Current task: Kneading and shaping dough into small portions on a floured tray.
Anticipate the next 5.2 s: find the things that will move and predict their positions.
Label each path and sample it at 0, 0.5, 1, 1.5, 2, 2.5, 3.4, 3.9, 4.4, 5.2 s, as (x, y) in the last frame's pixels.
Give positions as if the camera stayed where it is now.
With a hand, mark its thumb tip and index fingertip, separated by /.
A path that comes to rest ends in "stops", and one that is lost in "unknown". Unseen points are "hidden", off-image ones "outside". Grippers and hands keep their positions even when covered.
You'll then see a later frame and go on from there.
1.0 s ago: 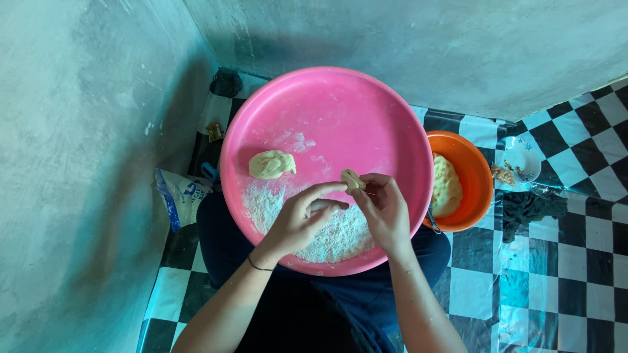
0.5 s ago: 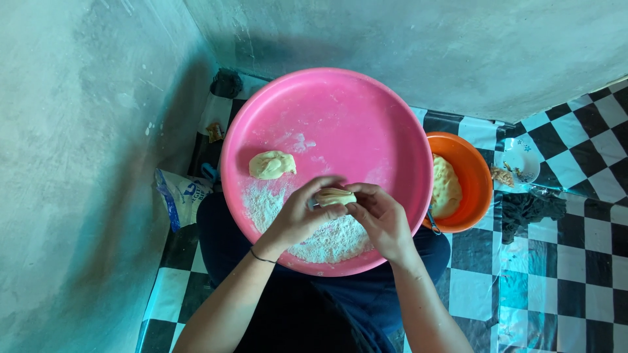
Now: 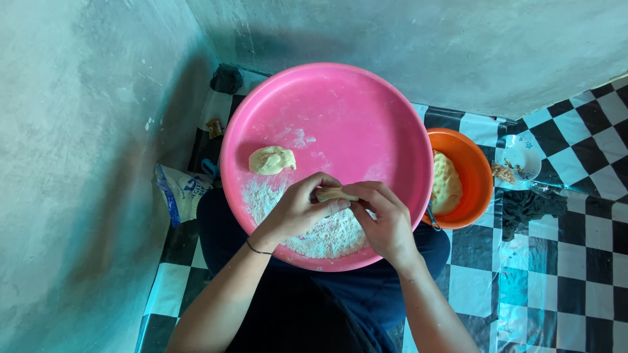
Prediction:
small piece of dough: (336, 194) (339, 187) (349, 171) (344, 188) (344, 187) (346, 185) (349, 176) (329, 188) (337, 187) (334, 173)
left hand: (346, 203)/(344, 192) (328, 192)/(328, 175) (330, 187)/(329, 169) (340, 196)/(339, 170) (338, 196)/(339, 172) (338, 195)/(336, 178) (341, 207)/(344, 174) (343, 195)/(336, 179) (333, 194)/(330, 180) (345, 194)/(335, 165)
right hand: (351, 202)/(346, 188) (354, 199)/(355, 179) (367, 181)/(372, 166) (343, 201)/(358, 165) (348, 204)/(350, 180) (355, 191)/(356, 171) (347, 187)/(363, 167) (337, 206)/(341, 179) (353, 192)/(350, 180) (343, 201)/(345, 175)

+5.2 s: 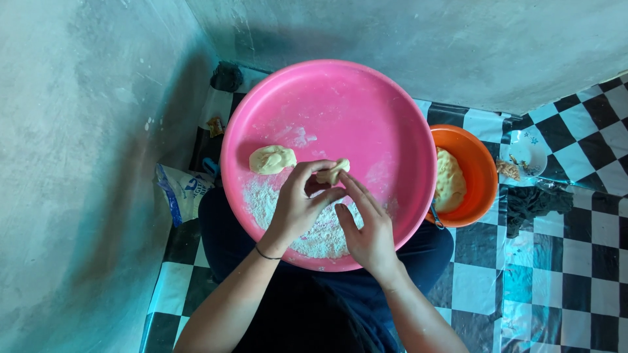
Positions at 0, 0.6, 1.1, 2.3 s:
small piece of dough: (334, 172) (346, 189) (343, 186) (323, 182)
left hand: (345, 193)/(335, 163) (343, 200)/(347, 175) (340, 193)/(342, 178) (330, 180)/(332, 163)
right hand: (343, 199)/(344, 173) (351, 197)/(354, 180) (347, 199)/(351, 186) (348, 201)/(334, 191)

